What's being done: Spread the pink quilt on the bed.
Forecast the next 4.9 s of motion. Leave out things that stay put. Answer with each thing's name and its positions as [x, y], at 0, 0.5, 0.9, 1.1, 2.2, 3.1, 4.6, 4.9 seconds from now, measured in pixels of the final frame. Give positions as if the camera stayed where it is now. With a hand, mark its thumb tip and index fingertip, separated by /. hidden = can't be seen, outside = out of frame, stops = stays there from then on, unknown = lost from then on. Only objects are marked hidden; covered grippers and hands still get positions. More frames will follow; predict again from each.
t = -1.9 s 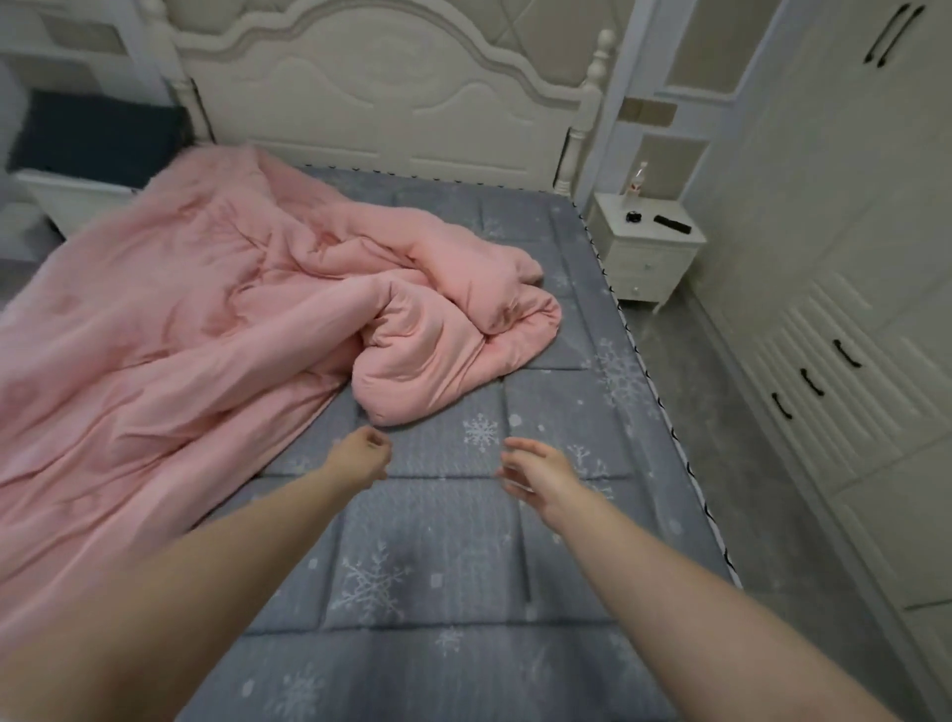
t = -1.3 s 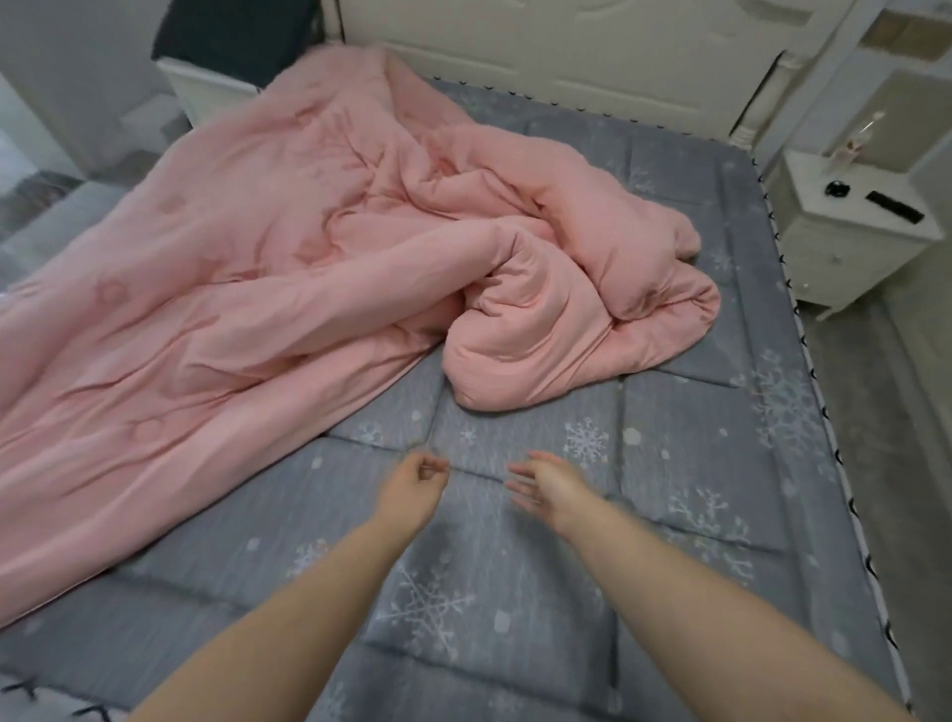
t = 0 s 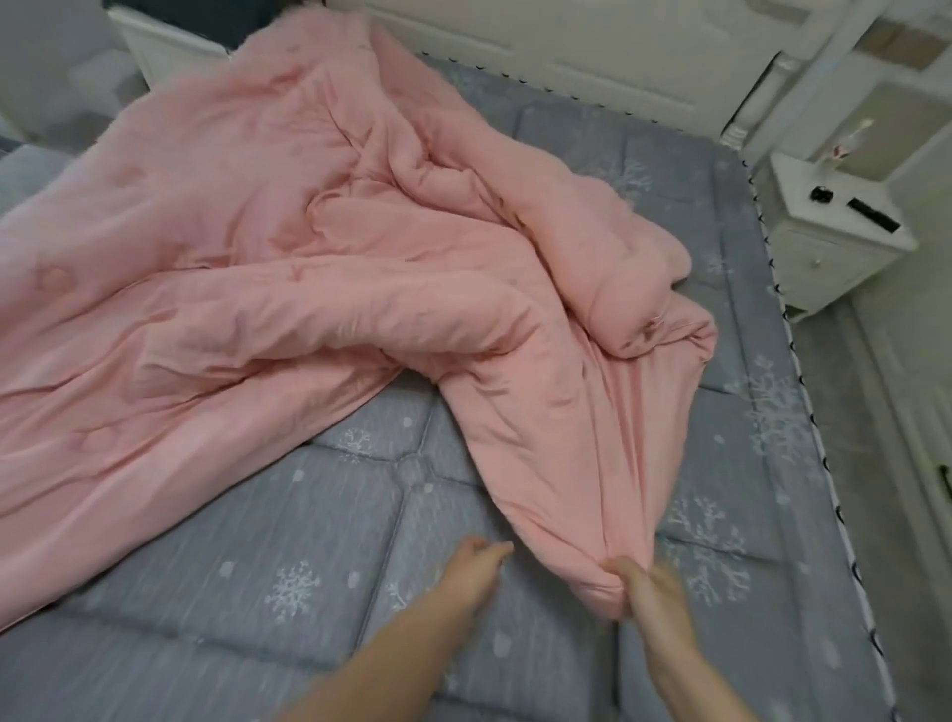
pink quilt: [350, 260] [447, 296] outside hidden hidden hidden hidden hidden
left hand: [512, 544]/[498, 552] [547, 551]/[569, 574] outside/[708, 710] outside outside outside outside outside
right hand: [599, 559]/[609, 562] [646, 611]/[639, 604] outside outside outside outside outside outside

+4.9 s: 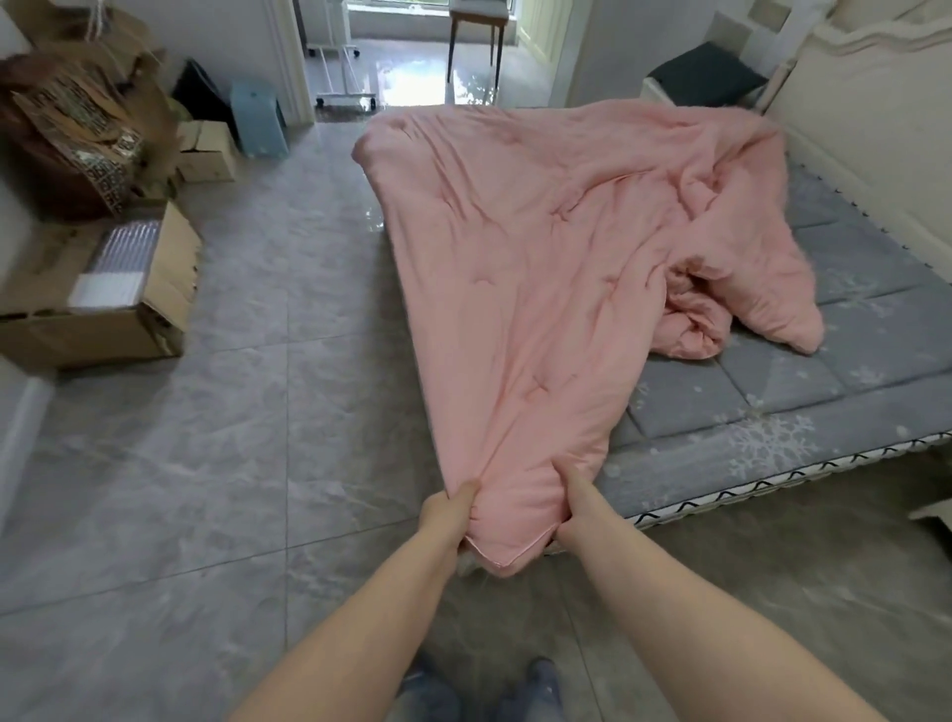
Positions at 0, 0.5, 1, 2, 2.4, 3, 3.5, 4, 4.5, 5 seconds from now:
pink quilt: [573, 246] [635, 263] [607, 270] [554, 233] [554, 233] [554, 233] [554, 233] [554, 233] [554, 233] [702, 195]
left hand: [475, 484]/[468, 497] [524, 510]/[511, 519] [487, 579]/[469, 580] [721, 430]/[718, 432] [854, 413]/[844, 416] [904, 340]/[902, 344] [939, 315]/[940, 318] [939, 318]/[944, 317] [845, 281]/[831, 287] [767, 261]/[750, 279]
right hand: [550, 460]/[554, 483] [624, 500]/[627, 461] [583, 584]/[578, 551] [815, 458]/[808, 442] [943, 429]/[942, 416] outside outside outside [923, 268]/[918, 261] [869, 290]/[857, 285]

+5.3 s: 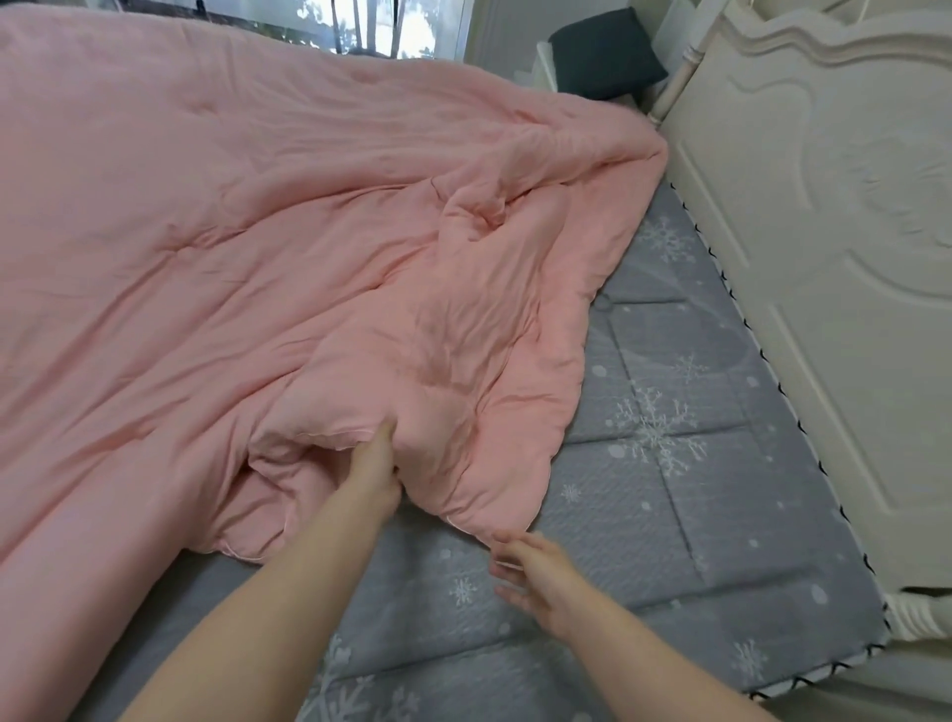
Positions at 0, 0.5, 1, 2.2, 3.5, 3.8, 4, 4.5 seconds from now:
pink quilt: [238, 283] [242, 298] [390, 346] [483, 528] [589, 589] [580, 587] [581, 599] [515, 552]
left hand: [397, 411]/[399, 422] [556, 508]/[560, 505] [610, 555]/[608, 560] outside outside outside outside outside
right hand: [494, 554]/[489, 542] [603, 482]/[572, 473] [767, 551]/[747, 543] [906, 719]/[885, 681] [926, 710]/[901, 703] outside outside outside/[891, 696]

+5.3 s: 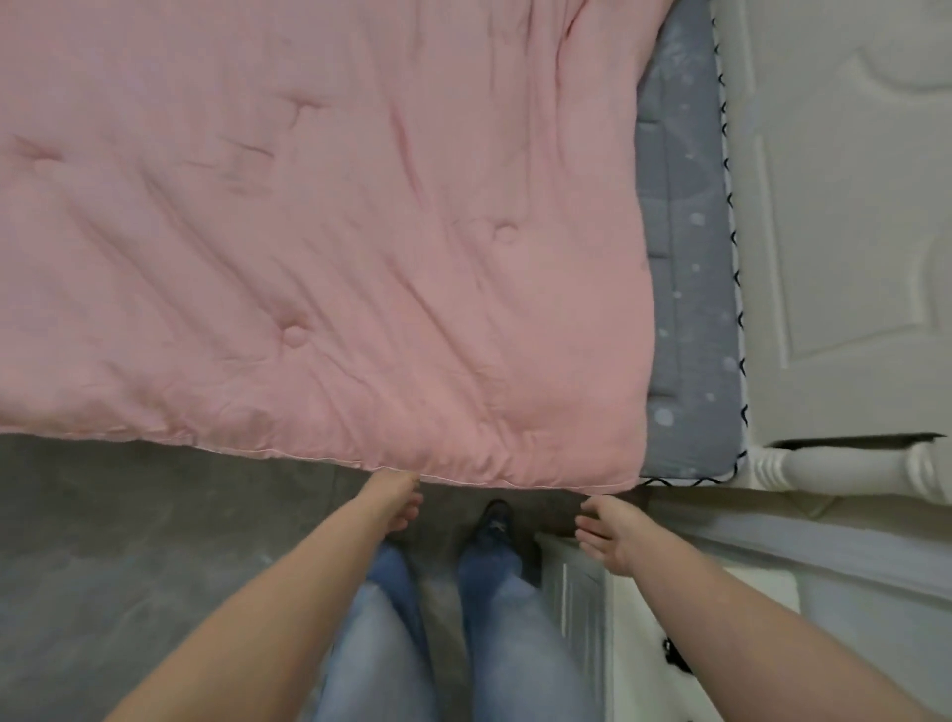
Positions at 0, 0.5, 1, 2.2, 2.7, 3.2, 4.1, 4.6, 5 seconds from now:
pink quilt: [283, 164] [403, 166] [453, 196] [455, 172] [490, 154] [509, 166] [575, 276] [592, 281] [568, 274]
left hand: [418, 474]/[414, 483] [598, 390]/[594, 388] [658, 357]/[607, 329] unknown
right hand: [580, 509]/[574, 509] [640, 456]/[654, 442] [641, 397]/[650, 375] [606, 321]/[622, 315] [670, 345]/[690, 326] [710, 298]/[700, 305] [740, 449]/[765, 400] [760, 449]/[766, 435] [693, 413]/[713, 394]

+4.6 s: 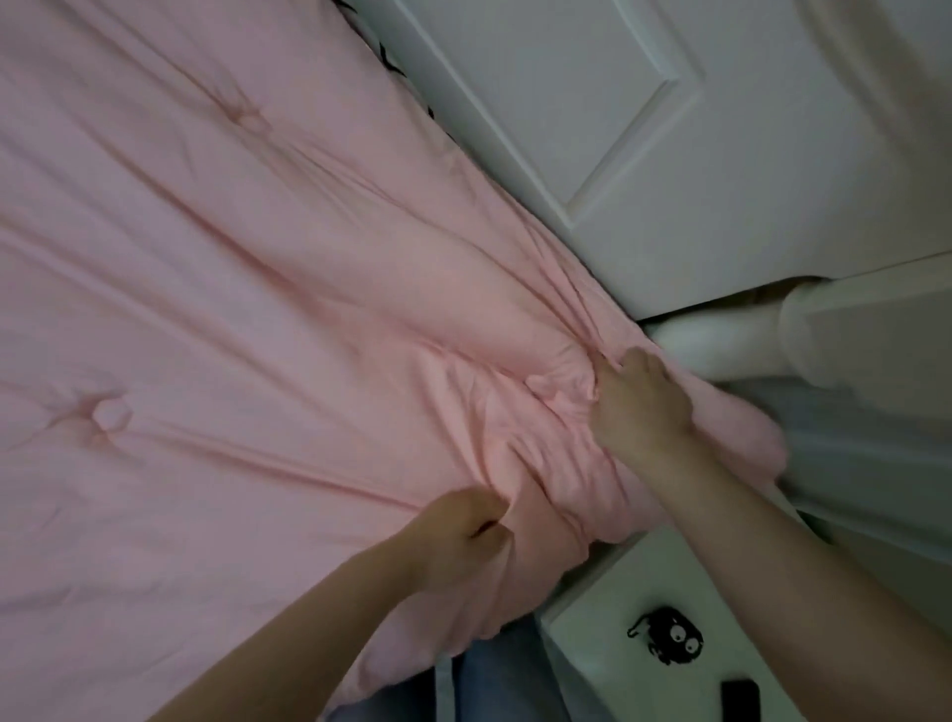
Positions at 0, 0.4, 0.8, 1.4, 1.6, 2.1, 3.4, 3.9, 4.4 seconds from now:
pink quilt: [223, 350] [206, 338] [157, 360] [57, 384] [72, 381] [83, 391] outside stops
left hand: [500, 525]/[487, 541] [446, 540]/[429, 450] [413, 555]/[398, 473] [263, 583]/[271, 578] [217, 626]/[236, 599] [331, 617]/[307, 537] outside outside outside
right hand: [600, 398]/[601, 355] [495, 406]/[507, 348] [431, 456]/[463, 393] [346, 543]/[357, 542] [289, 607]/[323, 592] [470, 420]/[477, 393] [252, 666]/[278, 636] outside outside

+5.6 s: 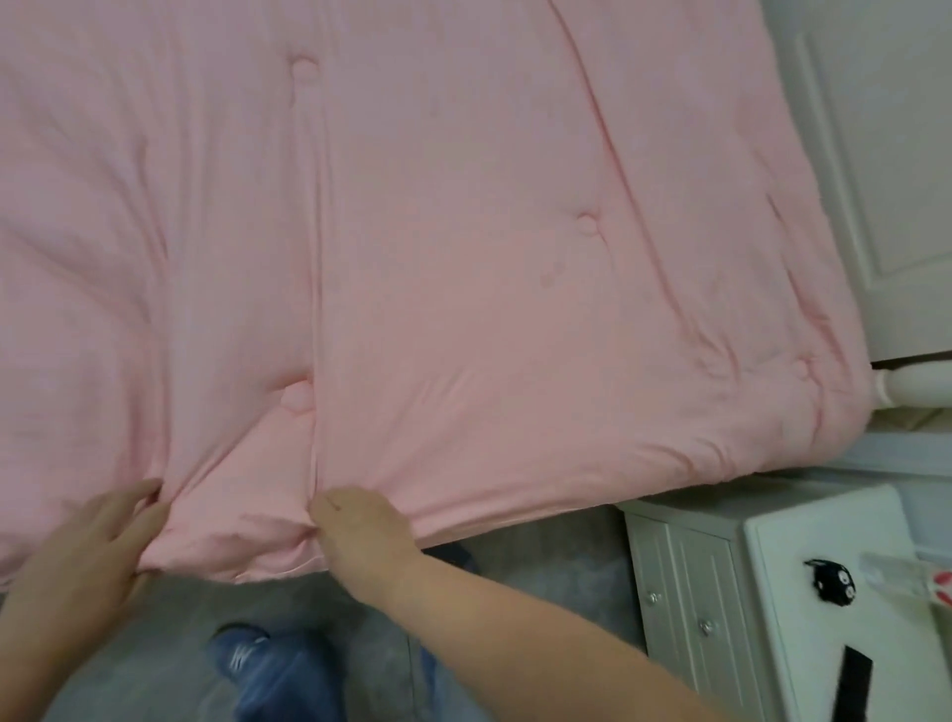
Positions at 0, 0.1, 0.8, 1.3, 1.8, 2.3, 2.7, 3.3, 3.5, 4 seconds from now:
pink quilt: [372, 193] [359, 192] [282, 95] [282, 95] [282, 95] [282, 95] [282, 95] outside outside outside
left hand: [175, 549]/[150, 513] [144, 571]/[145, 521] outside unknown
right hand: [340, 534]/[331, 522] [341, 531]/[327, 513] [177, 597]/[219, 531] outside outside outside outside outside outside outside

